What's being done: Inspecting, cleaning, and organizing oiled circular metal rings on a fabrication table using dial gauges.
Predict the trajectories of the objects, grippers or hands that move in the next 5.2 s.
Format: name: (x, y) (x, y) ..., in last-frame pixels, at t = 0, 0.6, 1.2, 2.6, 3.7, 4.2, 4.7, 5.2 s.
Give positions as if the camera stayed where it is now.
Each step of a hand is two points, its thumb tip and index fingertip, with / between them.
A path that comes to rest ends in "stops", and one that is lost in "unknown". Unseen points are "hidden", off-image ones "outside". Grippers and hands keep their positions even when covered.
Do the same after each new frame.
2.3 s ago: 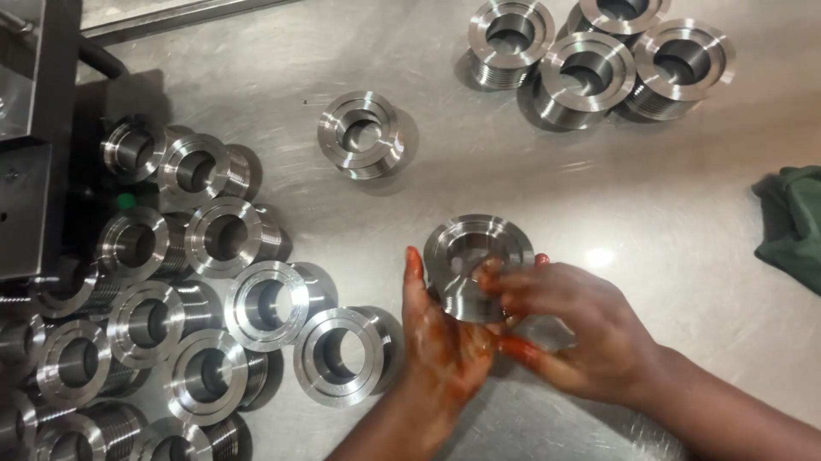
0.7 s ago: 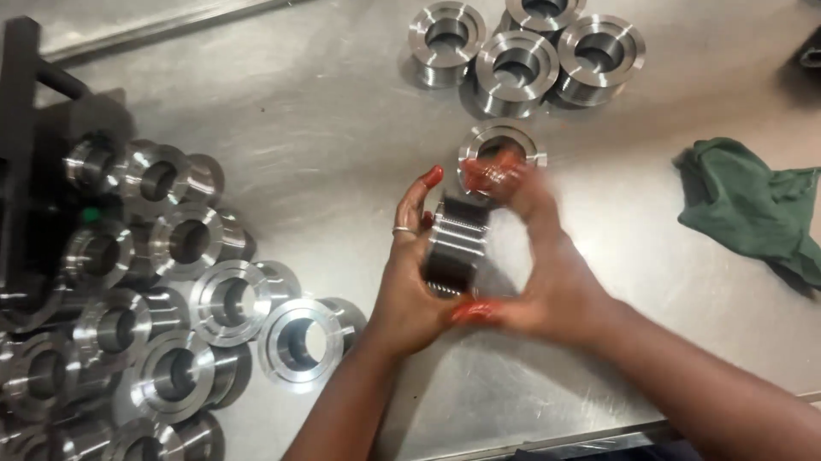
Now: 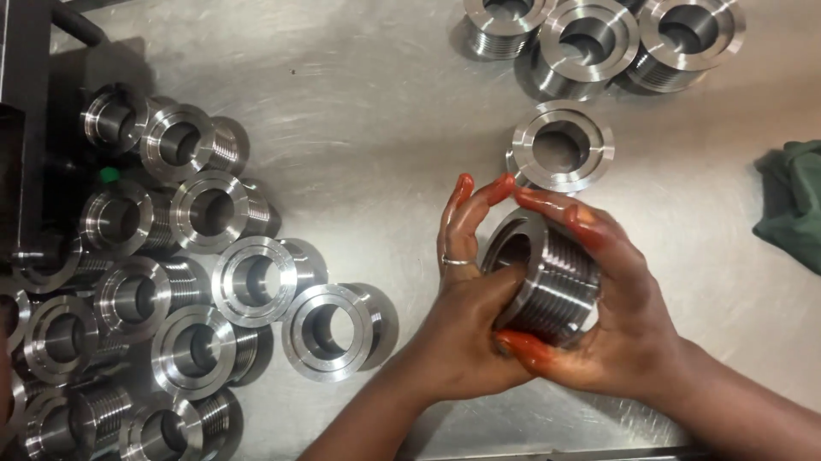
grooved steel ring: (541, 277) (535, 271) (476, 252) (700, 141) stops
grooved steel ring: (331, 332) (331, 332) (331, 332) (467, 266) (545, 286) (523, 269) (465, 253) (442, 221)
left hand: (562, 349)/(554, 300) (553, 335)/(540, 284) (406, 236)/(473, 233) (504, 327)/(484, 294) (541, 352)/(542, 316) (559, 359)/(525, 239) (400, 244)/(460, 226) (401, 291)/(321, 225)
right hand: (510, 346)/(574, 192) (507, 330)/(532, 213) (495, 328)/(516, 292) (526, 314)/(556, 157) (577, 258)/(518, 194) (575, 210)/(500, 196) (484, 304)/(493, 221) (441, 282)/(446, 251)

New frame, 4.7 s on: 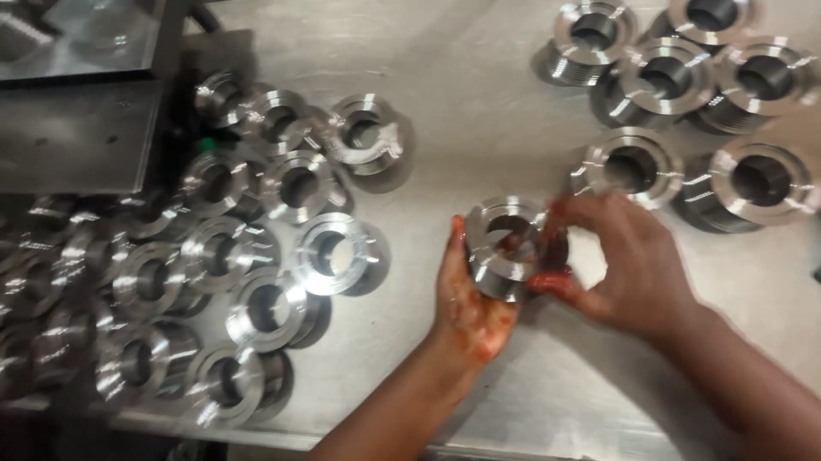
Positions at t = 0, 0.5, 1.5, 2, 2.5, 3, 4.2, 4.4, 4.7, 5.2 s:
grooved steel ring: (509, 243) (490, 211) (538, 100) stops
grooved steel ring: (332, 254) (332, 254) (517, 231) (591, 270) (587, 271) (539, 210) (536, 181) stops
grooved steel ring: (364, 132) (364, 132) (364, 132) (364, 132) (364, 132) (364, 132) (356, 123) (385, 159) (525, 246) (580, 274)
left hand: (453, 225)/(510, 216) (466, 256)/(394, 192) (563, 280)/(540, 232) (584, 323)/(593, 286) (572, 331)/(580, 300) (475, 227)/(526, 216) (396, 148)/(355, 130) (424, 173)/(395, 173) (585, 293)/(554, 205) (588, 339)/(587, 298)
right hand: (529, 287)/(549, 210) (487, 265)/(495, 238) (580, 288)/(633, 151) (632, 202)/(552, 202) (634, 221)/(574, 188) (572, 266)/(589, 209) (575, 229)/(579, 212) (616, 215)/(632, 190) (590, 271)/(636, 157) (635, 214)/(560, 197)

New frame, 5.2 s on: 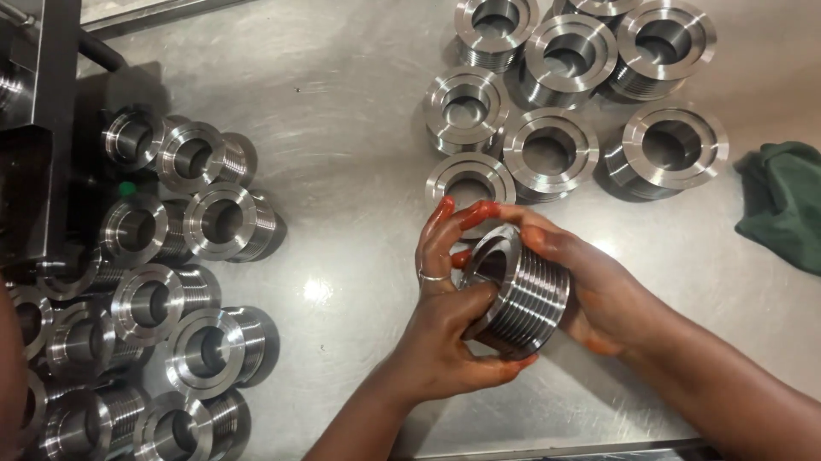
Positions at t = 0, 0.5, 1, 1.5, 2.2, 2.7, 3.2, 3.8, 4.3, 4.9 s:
grooved steel ring: (549, 152) (549, 152) (549, 152) (549, 152) (549, 152) (549, 152) (509, 94) (508, 37) (499, 87) (499, 87)
grooved steel ring: (668, 150) (668, 150) (668, 150) (668, 150) (668, 150) (668, 150) (681, 78) (687, 13) (662, 85) (662, 85)
grooved steel ring: (466, 110) (466, 110) (466, 110) (466, 110) (466, 110) (466, 110) (428, 48) outside (418, 43) (418, 43)
grooved steel ring: (470, 187) (470, 187) (470, 187) (470, 187) (470, 187) (453, 204) (430, 111) (425, 60) (421, 115) (421, 115)
grooved steel ring: (517, 289) (527, 290) (484, 272) (444, 287) (456, 321) (599, 283) (595, 138) (585, 69) (584, 128) (584, 128)
grooved steel ring: (495, 24) (495, 24) (495, 24) (495, 24) (495, 24) (495, 24) outside outside (494, 13) (494, 13)
grooved steel ring: (570, 58) (570, 58) (570, 58) (570, 58) (570, 58) (570, 58) (575, 35) outside (578, 35) (578, 35)
grooved steel ring: (663, 46) (663, 46) (663, 46) (663, 46) (663, 46) (663, 46) outside outside (702, 2) (702, 2)
grooved steel ring: (136, 230) (136, 230) (136, 230) (136, 230) (136, 230) (136, 230) (136, 230) (136, 230) (136, 230) (152, 237)
left hand: (521, 360)/(516, 318) (516, 360)/(526, 314) (493, 327)/(475, 210) (390, 253)/(466, 231) (416, 268)/(468, 231) (540, 283)/(498, 183) (508, 138)/(475, 63) (492, 90)/(466, 23) (230, 169)/(166, 145) (180, 179)/(124, 175)
right hand: (537, 232)/(483, 214) (548, 237)/(485, 226) (521, 251)/(492, 205) (508, 356)/(530, 298) (482, 370)/(478, 323) (578, 300)/(597, 194) (558, 186)/(582, 81) (546, 122)/(587, 11) (587, 245)/(601, 168) (584, 244)/(586, 190)

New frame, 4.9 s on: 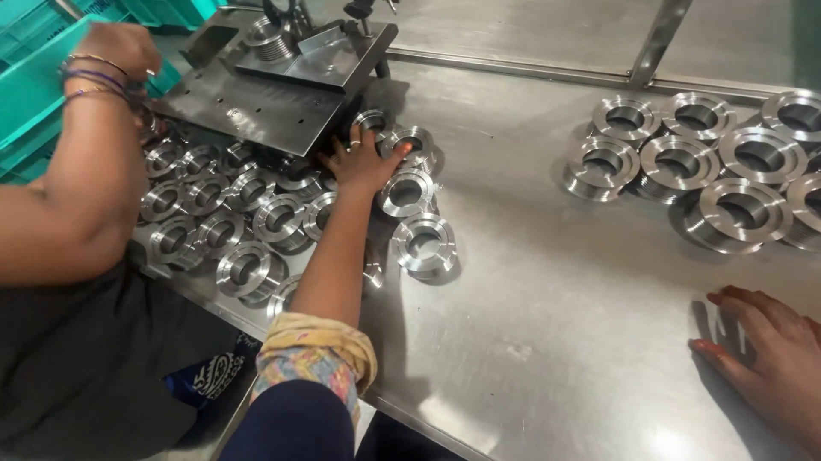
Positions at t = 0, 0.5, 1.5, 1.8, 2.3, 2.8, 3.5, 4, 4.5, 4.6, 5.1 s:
grooved steel ring: (372, 127) (372, 127) (444, 178) (482, 222) (486, 227) (486, 227) (486, 227) (545, 189) (565, 240) (564, 236) (643, 288)
grooved steel ring: (410, 146) (410, 146) (498, 204) (544, 259) (547, 269) (547, 269) (547, 269) (553, 257) (511, 308) (503, 316) (503, 316)
grooved steel ring: (407, 195) (407, 195) (446, 241) (474, 284) (473, 289) (473, 289) (473, 289) (485, 256) (494, 242) stops
grooved steel ring: (353, 178) (361, 185) (393, 209) (421, 241) (475, 191) stops
grooved steel ring: (425, 245) (425, 245) (458, 295) (481, 357) (475, 364) (475, 364) (475, 364) (451, 321) (429, 283) stops
grooved steel ring: (327, 216) (327, 216) (327, 216) (327, 216) (330, 235) (368, 233) (412, 183) (423, 178) stops
grooved steel ring: (363, 271) (363, 271) (363, 271) (363, 271) (361, 278) (384, 291) (424, 236) (430, 225) stops
grooved steel ring: (281, 219) (281, 219) (281, 219) (281, 219) (280, 219) (312, 221) (361, 179) (372, 178) stops
grooved steel ring: (293, 302) (293, 302) (293, 302) (293, 302) (305, 314) (322, 314) (361, 243) (370, 240) stops
left hand: (406, 147)/(371, 131) (403, 161)/(374, 142) (476, 209)/(451, 183) (515, 262)/(489, 227) (351, 281)/(335, 245) (381, 279)/(374, 247) (429, 220)/(428, 185) (516, 316)/(502, 247) (532, 273)/(512, 233) (565, 272)/(535, 261) (650, 326)/(645, 302)
right hand: (696, 344)/(717, 302) (700, 350)/(719, 304) (710, 355)/(732, 310) (713, 352)/(732, 307) (705, 364)/(727, 319) (704, 360)/(732, 318) (706, 351)/(724, 309) (537, 247)/(543, 202) (519, 303)/(540, 251) (539, 290)/(562, 237) (687, 279)/(697, 247)

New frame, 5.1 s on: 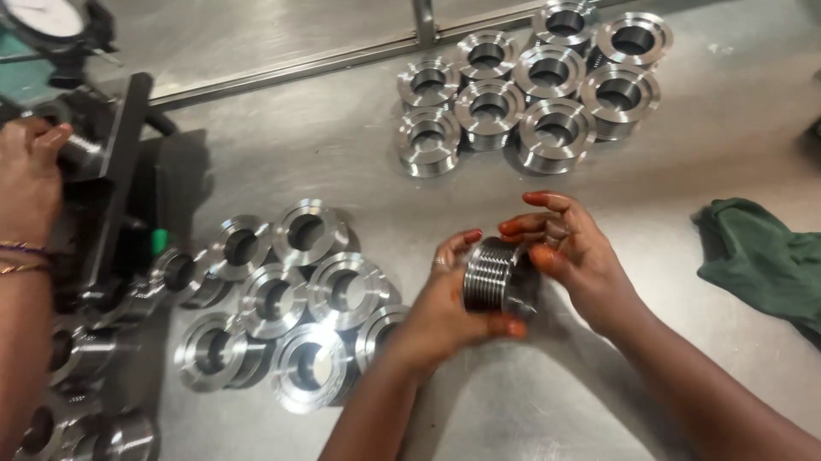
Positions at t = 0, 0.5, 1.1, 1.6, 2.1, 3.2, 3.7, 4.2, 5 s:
grooved steel ring: (498, 277) (545, 293) (531, 287) (539, 295) (542, 295) hidden hidden hidden hidden
grooved steel ring: (389, 341) (389, 341) (389, 341) (389, 341) (389, 341) (389, 341) (464, 284) (524, 308) (517, 290)
left hand: (518, 317)/(508, 277) (528, 352)/(544, 299) (524, 347)/(529, 314) (526, 354)/(531, 317) (527, 357)/(542, 317) (449, 291)/(424, 288) (498, 332)/(469, 300) (514, 363)/(517, 327) (519, 357)/(523, 310)
right hand: (531, 248)/(528, 205) (570, 237)/(515, 233) (553, 263)/(525, 220) (567, 244)/(507, 242) (576, 251)/(512, 232) unknown

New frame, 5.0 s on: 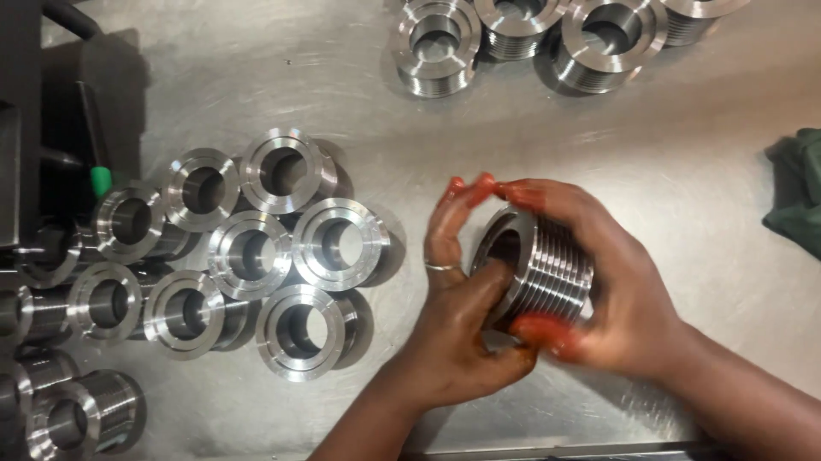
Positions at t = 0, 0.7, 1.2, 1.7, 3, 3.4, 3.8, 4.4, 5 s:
grooved steel ring: (534, 273) (472, 252) (490, 236) (556, 114) stops
grooved steel ring: (337, 243) (337, 243) (337, 243) (400, 234) (533, 297) (509, 244) (492, 275) (542, 232) (712, 121)
left hand: (531, 343)/(537, 289) (396, 236)/(477, 224) (453, 245)/(446, 200) (450, 247)/(419, 249) (543, 348)/(546, 284) (445, 260)/(465, 214) (429, 234)/(484, 224) (426, 225)/(380, 175) (333, 241)/(287, 262)
right hand: (555, 310)/(509, 212) (523, 323)/(540, 261) (503, 302)/(500, 257) (570, 209)/(590, 160) (523, 342)/(519, 205) (519, 287)/(539, 187) (518, 316)/(530, 222) (530, 280)/(533, 248) (552, 239)/(557, 200)

